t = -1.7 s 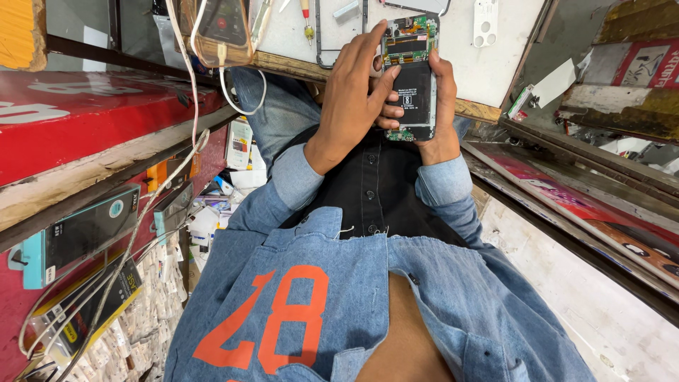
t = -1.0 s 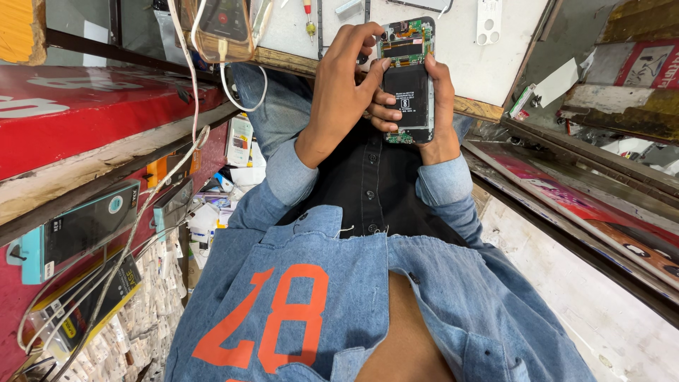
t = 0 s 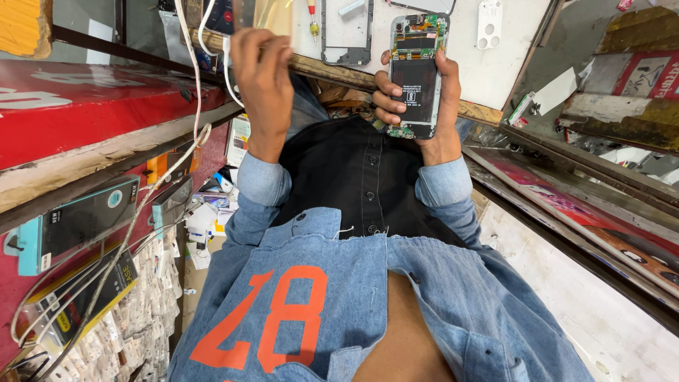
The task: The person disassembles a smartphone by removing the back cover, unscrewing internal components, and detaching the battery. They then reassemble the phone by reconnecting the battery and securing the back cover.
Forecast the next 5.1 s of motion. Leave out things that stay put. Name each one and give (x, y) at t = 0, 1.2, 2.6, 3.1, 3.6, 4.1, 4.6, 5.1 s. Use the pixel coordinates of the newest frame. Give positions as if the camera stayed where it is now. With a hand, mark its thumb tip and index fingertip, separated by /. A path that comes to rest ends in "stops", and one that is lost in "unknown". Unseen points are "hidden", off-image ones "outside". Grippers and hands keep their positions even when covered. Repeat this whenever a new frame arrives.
opened smartphone with exposed battery: (417, 77) (423, 60) (449, 42) (456, 43) (452, 41) (458, 39) (458, 45) (435, 53)
yellowed clear phone case: (263, 15) (278, 10) stops
left hand: (286, 46)/(284, 39) (330, 69)/(332, 60) (393, 82)/(390, 66) (392, 75)/(391, 64) (392, 71)/(387, 64) (392, 71)/(389, 61) (388, 74)/(387, 63) (409, 67)/(415, 48)
right hand: (444, 53)/(388, 65) (474, 46)/(401, 20) (509, 38)/(447, 5) (514, 48)/(452, 14) (503, 53)/(449, 8) (508, 52)/(461, 5) (514, 54)/(460, 8) (482, 51)/(435, 24)

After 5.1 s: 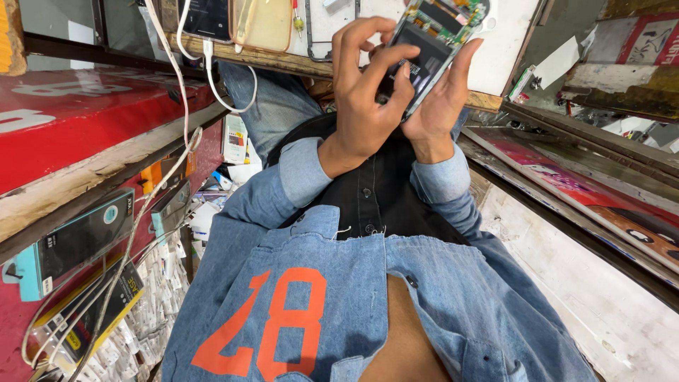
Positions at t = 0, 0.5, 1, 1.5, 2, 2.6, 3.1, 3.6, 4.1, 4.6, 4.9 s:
opened smartphone with exposed battery: (431, 51) (417, 66) (418, 68) (429, 60) (422, 61) (418, 64) (412, 67) (407, 71) (407, 70) (420, 62) (418, 57)
left hand: (404, 71)/(409, 51) (394, 66)/(396, 46) (391, 69)/(394, 49) (392, 70)/(386, 36) (391, 68)/(388, 40) (389, 60)/(393, 33) (394, 49)/(389, 36) (386, 45)/(386, 33) (382, 40)/(383, 35) (372, 33)/(382, 36) (389, 39)/(395, 10)
right hand: (480, 46)/(429, 21) (464, 48)/(417, 15) (464, 44)/(387, 29) (479, 41)/(399, 29) (474, 42)/(399, 35) (468, 44)/(418, 32) (458, 50)/(416, 36) (454, 49)/(415, 33) (454, 46)/(411, 34) (467, 38)/(410, 32) (420, 45)/(415, 24)

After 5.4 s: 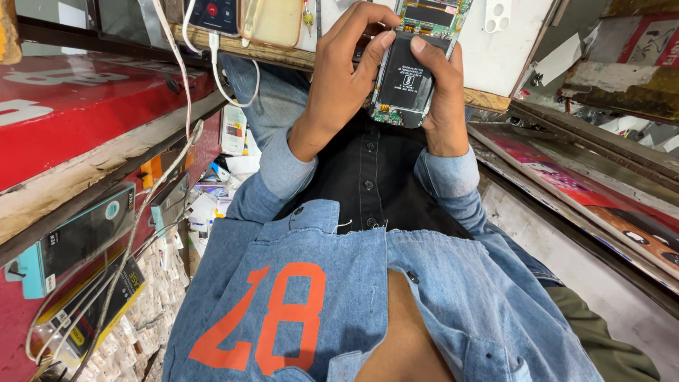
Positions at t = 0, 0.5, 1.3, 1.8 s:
left hand: (394, 33)/(393, 17) (274, 41)/(254, 16) (266, 32)/(240, 1) (385, 56)/(387, 15)
right hand: (419, 45)/(421, 27) (404, 49)/(400, 32) (411, 49)/(403, 31) (417, 48)/(417, 15)

